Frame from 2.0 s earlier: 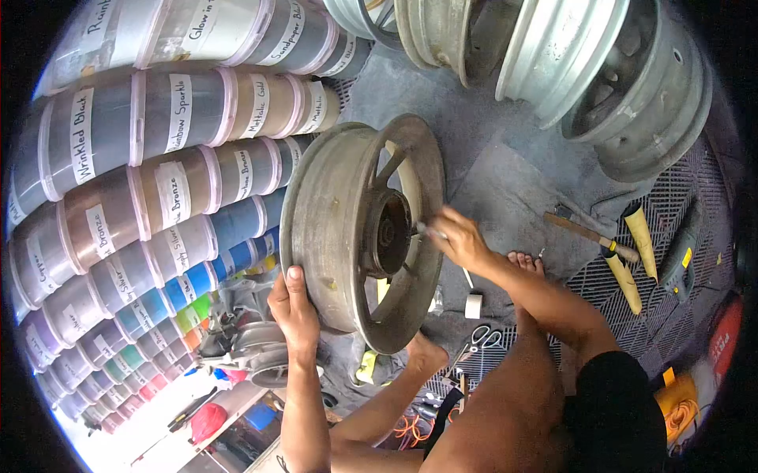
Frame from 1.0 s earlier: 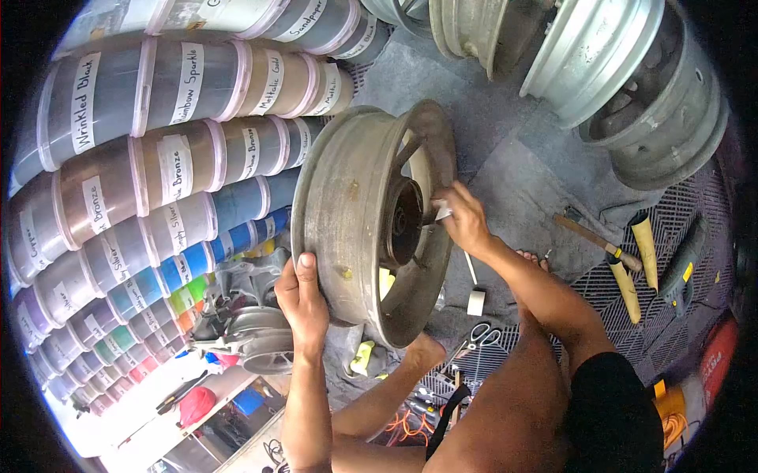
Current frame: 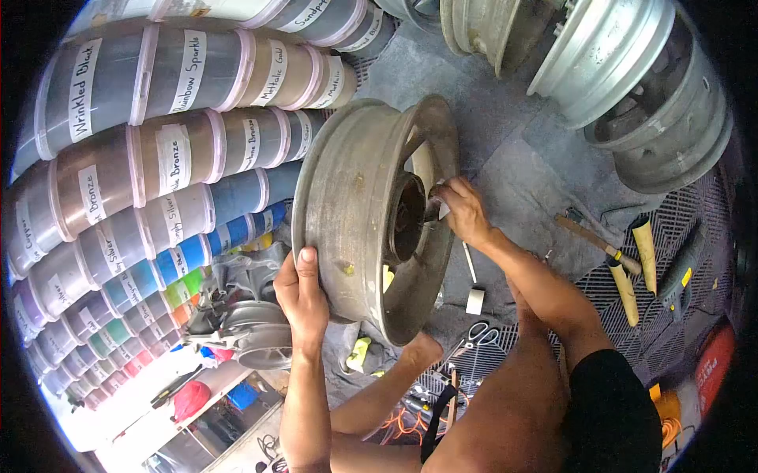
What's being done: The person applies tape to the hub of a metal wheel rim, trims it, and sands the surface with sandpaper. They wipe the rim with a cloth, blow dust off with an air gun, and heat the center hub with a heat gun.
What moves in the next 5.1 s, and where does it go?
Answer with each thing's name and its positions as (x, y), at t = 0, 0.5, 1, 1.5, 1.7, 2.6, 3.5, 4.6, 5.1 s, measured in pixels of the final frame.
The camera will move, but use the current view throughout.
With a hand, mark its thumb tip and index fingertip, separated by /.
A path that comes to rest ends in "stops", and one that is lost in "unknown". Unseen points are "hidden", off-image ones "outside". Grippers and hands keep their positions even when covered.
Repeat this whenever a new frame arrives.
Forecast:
dull grey spoked wheel rim: (375, 220) (375, 220) (374, 220) (374, 253) stops
crumpled white masking tape: (442, 208) (462, 218) (460, 267) (494, 346) outside outside hidden hidden hidden
left hand: (304, 247)/(320, 262) (305, 246)/(319, 262) (303, 249)/(320, 261) (291, 308)/(248, 291) outside outside (394, 358)/(393, 348) (236, 403)/(239, 407) (271, 413)/(283, 412)
right hand: (449, 204)/(435, 192) (459, 206)/(460, 199) (431, 233)/(429, 222) (515, 311)/(515, 300) unknown

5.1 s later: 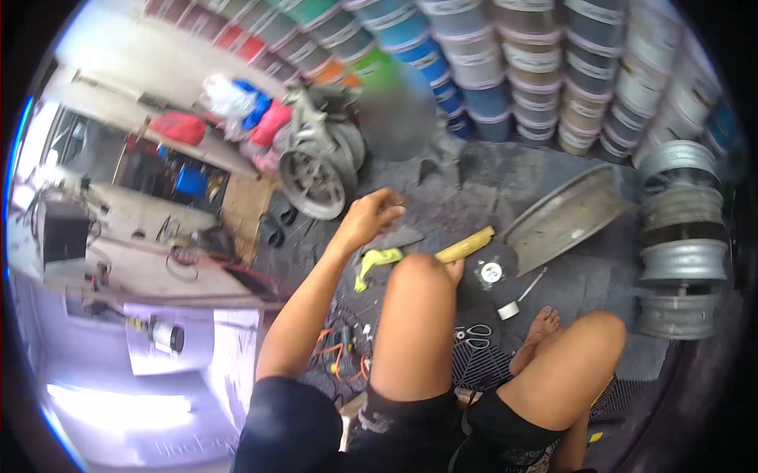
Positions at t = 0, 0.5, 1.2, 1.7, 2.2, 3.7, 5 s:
curled yellow-backed sandpaper sheet: (465, 246) (465, 246) (441, 217) (409, 212) (412, 229) (347, 214) hidden
small folded dark sandpaper piece: hidden hidden hidden hidden hidden (418, 224) (630, 412)
left hand: (402, 202)/(398, 214) (425, 259)/(421, 252) (415, 222)/(416, 212) (378, 197)/(380, 208) (385, 212)/(388, 207) (325, 209)/(329, 208) (635, 423)/(637, 406)
right hand: (601, 355)/(602, 352) (616, 350)/(618, 347) (680, 243)/(680, 231) (400, 212)/(404, 188) (402, 216)/(405, 207) (367, 275)/(365, 268) (624, 418)/(633, 409)

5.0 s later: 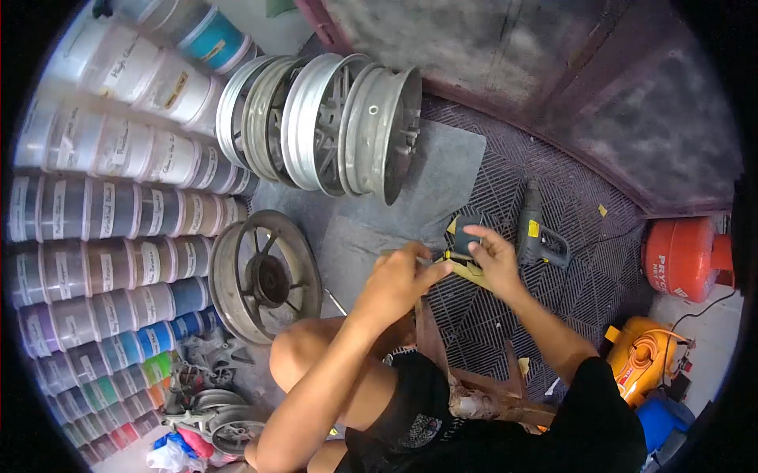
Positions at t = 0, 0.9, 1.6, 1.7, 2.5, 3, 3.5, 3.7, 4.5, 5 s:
small folded dark sandpaper piece: (465, 236) (434, 320) (382, 360) (373, 362) (381, 367) (387, 370) (381, 386) (382, 382) (482, 205) (503, 207)
left hand: (445, 271)/(426, 261) (400, 394)/(375, 385) (306, 465)/(289, 466) (297, 468)/(278, 468) outside/(240, 463) outside/(264, 465) (289, 469)/(269, 458) (291, 467)/(271, 455) (315, 380)/(304, 369) (332, 353)/(330, 342)
right hand: (470, 246)/(464, 231) (403, 396)/(395, 361) (305, 448)/(302, 424) (294, 458)/(285, 437) (269, 449)/(257, 422) (292, 461)/(270, 455) (294, 471)/(276, 455) (301, 472)/(279, 452) (485, 213)/(481, 205) (515, 206)/(517, 197)

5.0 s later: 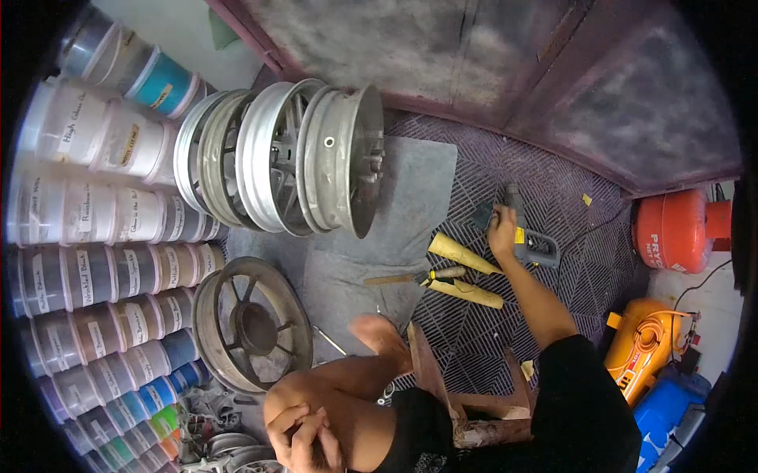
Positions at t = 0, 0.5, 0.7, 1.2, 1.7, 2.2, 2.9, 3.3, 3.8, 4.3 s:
dark grey heat gun: (526, 235) (516, 235) (513, 227) (520, 220) (513, 220) (512, 218) (514, 212) (514, 216) (514, 226) (513, 220)
left hand: (321, 422)/(316, 413) (332, 427)/(324, 420) (324, 429)/(316, 428) (322, 437)/(313, 441) (323, 437)/(309, 441) stops
right hand: (496, 216)/(497, 206) (527, 268)/(528, 248) (526, 256)/(530, 235) (521, 240)/(526, 237) (516, 239)/(520, 236) (515, 238)/(520, 236) (520, 231)/(523, 230) (518, 235)/(522, 235) (521, 249)/(524, 248) (533, 228)/(529, 237)

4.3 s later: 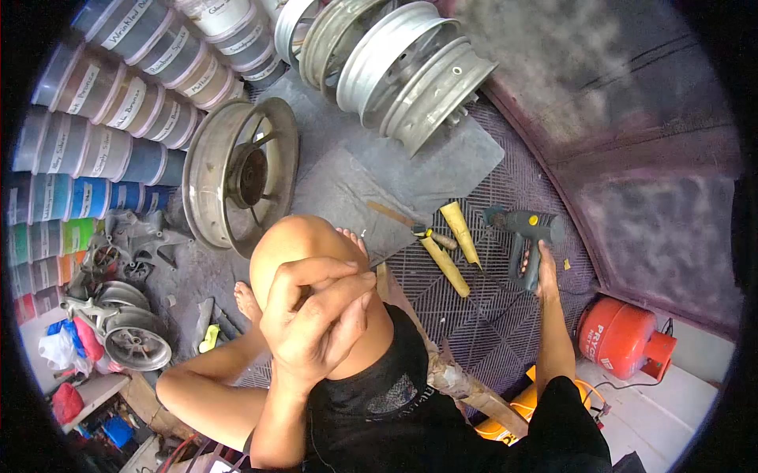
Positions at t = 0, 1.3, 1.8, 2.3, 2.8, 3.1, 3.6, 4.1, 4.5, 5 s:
dull grey spoked wheel rim: (240, 176) (240, 176) (243, 178) (158, 233) (122, 353) (225, 342) (254, 352) (251, 356) (251, 358) (235, 385)
small folded dark sandpaper piece: hidden hidden (498, 216) (457, 161) (366, 176) (269, 198) (279, 206) (266, 273) (406, 183) (381, 182)
dark grey heat gun: (525, 228) (531, 245) stops
left hand: (361, 294)/(363, 278) (246, 209)/(192, 176) (227, 186)/(179, 141) (86, 288)/(36, 235) unknown
right hand: (542, 240)/(532, 247) (488, 220)/(502, 206) (493, 212)/(505, 213) (462, 170)/(460, 158) (49, 260)/(62, 244) (237, 245)/(231, 218) (234, 244)/(246, 212) (209, 331)/(201, 311) (379, 210)/(390, 184) (375, 180)/(401, 178)

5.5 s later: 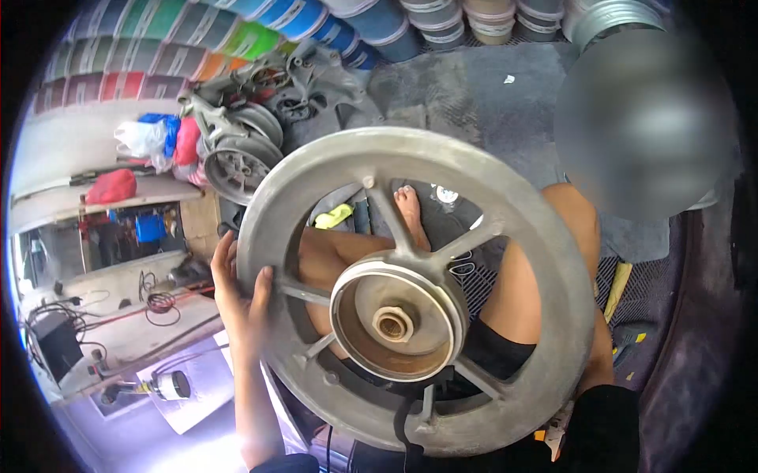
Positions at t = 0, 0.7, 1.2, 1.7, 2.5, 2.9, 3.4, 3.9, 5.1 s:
dull grey spoked wheel rim: (412, 296) (365, 308) (386, 294) (381, 302) (365, 291) (357, 290) (364, 290) (389, 306) (321, 348)
white-handled craft knife: (497, 189) (497, 189) (497, 189) (497, 189) (526, 133) (484, 156) (476, 153) hidden (358, 340)
left hand: (266, 272)/(229, 236) (246, 287)/(221, 267) (252, 279)/(231, 252) (250, 291)/(225, 266) (248, 279)/(225, 253) (245, 283)/(221, 257) (249, 280)/(225, 255) (258, 276)/(233, 244) (262, 296)/(239, 263)
right hand: (550, 222)/(557, 225) (510, 185)/(517, 182) (558, 177)/(555, 176) (533, 185)/(533, 182) (520, 142)/(524, 138) (500, 150)/(500, 148) (495, 151)/(494, 145) unknown

